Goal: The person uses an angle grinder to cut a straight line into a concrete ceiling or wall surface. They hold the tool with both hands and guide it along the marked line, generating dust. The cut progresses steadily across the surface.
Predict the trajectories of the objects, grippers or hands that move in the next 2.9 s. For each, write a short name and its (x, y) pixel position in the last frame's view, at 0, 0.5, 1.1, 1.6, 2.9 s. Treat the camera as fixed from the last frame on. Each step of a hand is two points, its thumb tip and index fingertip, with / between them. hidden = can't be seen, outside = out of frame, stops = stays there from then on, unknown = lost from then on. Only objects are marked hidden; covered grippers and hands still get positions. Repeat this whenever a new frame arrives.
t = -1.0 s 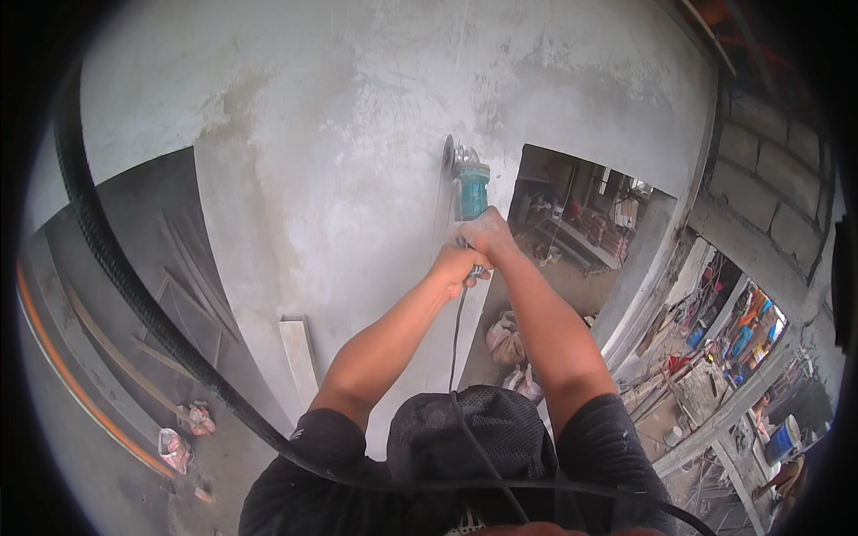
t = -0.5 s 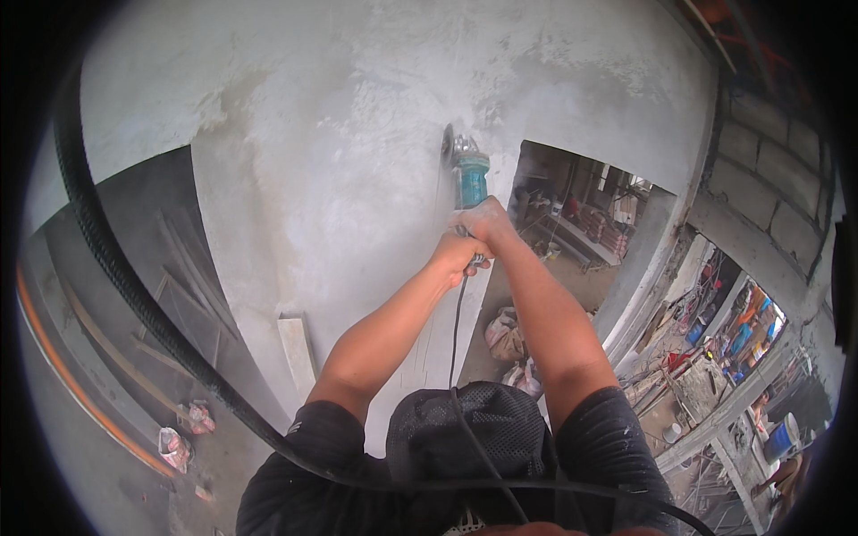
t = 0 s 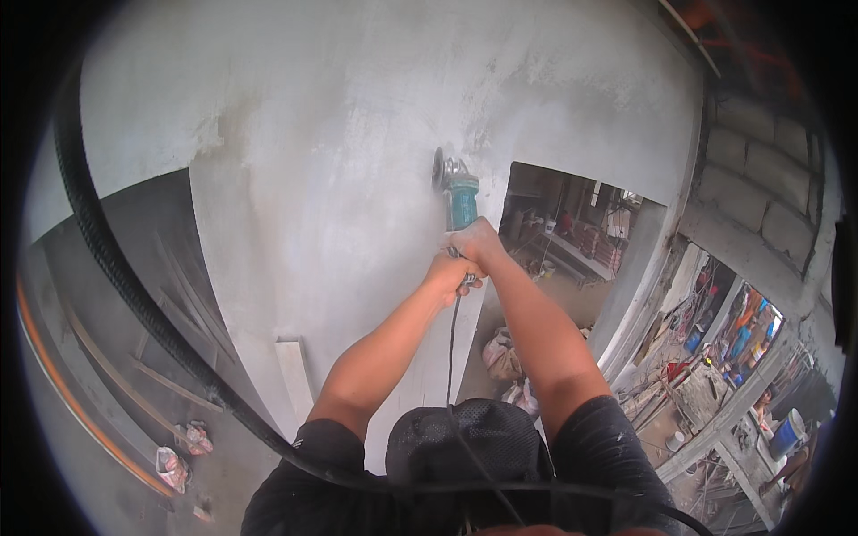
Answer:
teal corded angle grinder: (463, 206) (461, 209) (477, 223) (507, 345) (367, 434)
left hand: (481, 270)/(478, 261) (480, 272)/(478, 263) (484, 291)/(479, 274) (498, 408)/(488, 361) (400, 455)/(394, 436)
right hand: (446, 243)/(464, 236) (444, 245)/(464, 237) (446, 251)/(467, 247) (485, 363)/(487, 357) (504, 361)/(506, 353)

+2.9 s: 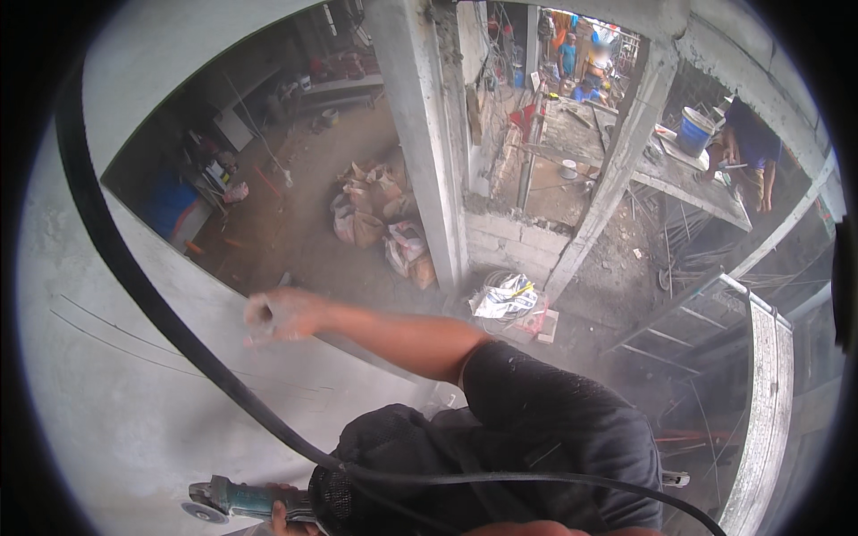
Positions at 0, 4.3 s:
teal corded angle grinder: (252, 501) (226, 516)
left hand: (283, 493)/(273, 472) (247, 508)/(249, 495)

